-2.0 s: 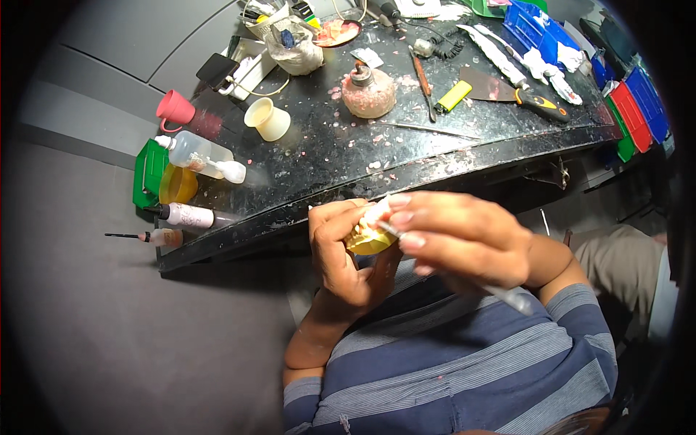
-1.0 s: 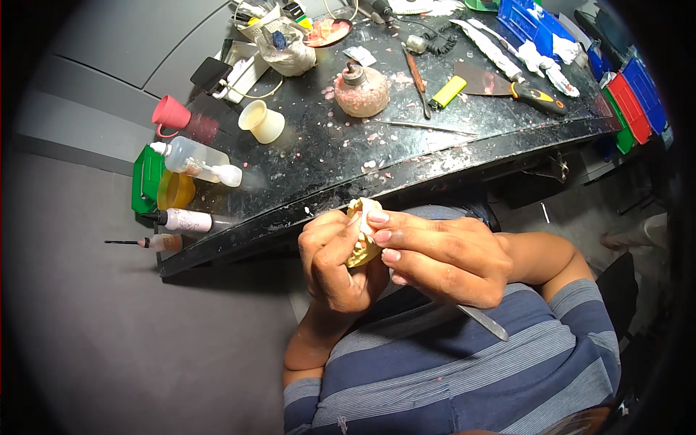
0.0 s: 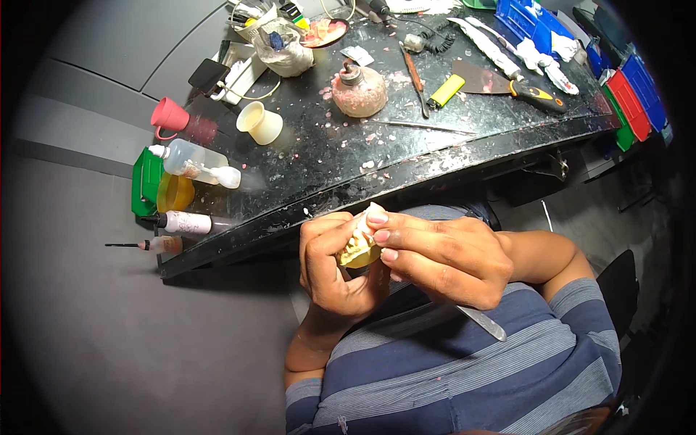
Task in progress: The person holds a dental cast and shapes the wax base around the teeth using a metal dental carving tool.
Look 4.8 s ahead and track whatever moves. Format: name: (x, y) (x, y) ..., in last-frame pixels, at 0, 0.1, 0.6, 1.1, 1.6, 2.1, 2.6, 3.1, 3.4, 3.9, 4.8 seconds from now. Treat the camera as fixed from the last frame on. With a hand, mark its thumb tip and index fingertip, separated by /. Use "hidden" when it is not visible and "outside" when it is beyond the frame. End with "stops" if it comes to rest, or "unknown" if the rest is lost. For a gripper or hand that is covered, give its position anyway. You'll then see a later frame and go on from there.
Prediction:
yellow dental cast with pink wax and teeth: (360, 241) (359, 242) (362, 243) (360, 244) (364, 228) (353, 249) (351, 257) (351, 258) (351, 259) stops
metal dental carving tool: (448, 299) (448, 298) (462, 287) (448, 291) (507, 221) (469, 262) (458, 278) (453, 281) (455, 284) (456, 288) (456, 273)
left hand: (409, 254)/(355, 219) (410, 257)/(353, 219) (406, 258)/(357, 218) (408, 257)/(360, 217) (398, 238)/(358, 196) (312, 214)/(351, 198) (302, 213)/(342, 201) (300, 214)/(340, 201) (300, 212)/(343, 202) (299, 210)/(347, 203) (303, 199)/(359, 200)
right hand: (403, 265)/(397, 240) (404, 263)/(398, 240) (408, 257)/(402, 233) (396, 251)/(395, 235) (449, 203)/(436, 175) (409, 269)/(401, 249) (397, 279)/(390, 265) (391, 279)/(386, 262) (394, 280)/(387, 261) (396, 280)/(391, 265) (396, 277)/(393, 265)

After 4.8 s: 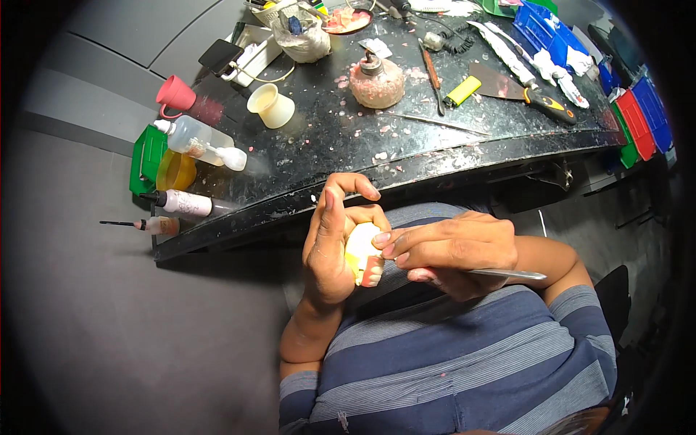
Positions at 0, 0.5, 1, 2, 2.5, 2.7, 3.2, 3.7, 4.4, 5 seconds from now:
yellow dental cast with pink wax and teeth: (364, 253) (365, 252) (354, 233) (368, 208) (375, 230) (372, 230) (377, 230) (375, 227) (367, 208) (369, 217)
metal dental carving tool: (468, 270) (470, 256) (474, 242) (494, 188) (477, 230) (478, 238) (479, 222) (477, 224) (518, 173) (486, 245)
left hand: (317, 184)/(372, 190) (314, 183)/(369, 187) (302, 173)/(358, 188) (340, 193)/(393, 188) (343, 200)/(395, 217) (345, 200)/(394, 217) (345, 200)/(394, 213) (352, 201)/(391, 216) (357, 205)/(379, 183) (374, 261)/(365, 172)
right hand: (407, 270)/(406, 257) (413, 245)/(408, 230) (427, 263)/(415, 223) (463, 198)/(463, 172) (416, 232)/(407, 219) (417, 240)/(408, 227) (417, 231)/(408, 218) (416, 228)/(409, 218) (488, 196)/(474, 178) (425, 251)/(424, 238)

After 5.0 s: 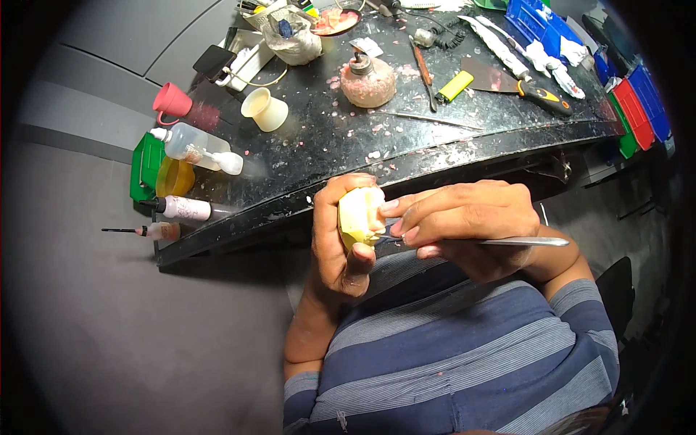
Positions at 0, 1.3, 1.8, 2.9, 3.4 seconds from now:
metal dental carving tool: (478, 241) (478, 246) (478, 247) (501, 208) (488, 261)
left hand: (365, 261)/(357, 171) (366, 252)/(358, 174) (360, 250)/(359, 175) (336, 236)/(378, 174) (317, 226)/(376, 175)
right hand: (418, 249)/(415, 236) (414, 241)/(409, 228) (416, 240)/(412, 229) (445, 223)/(435, 193) (456, 283)/(412, 256)

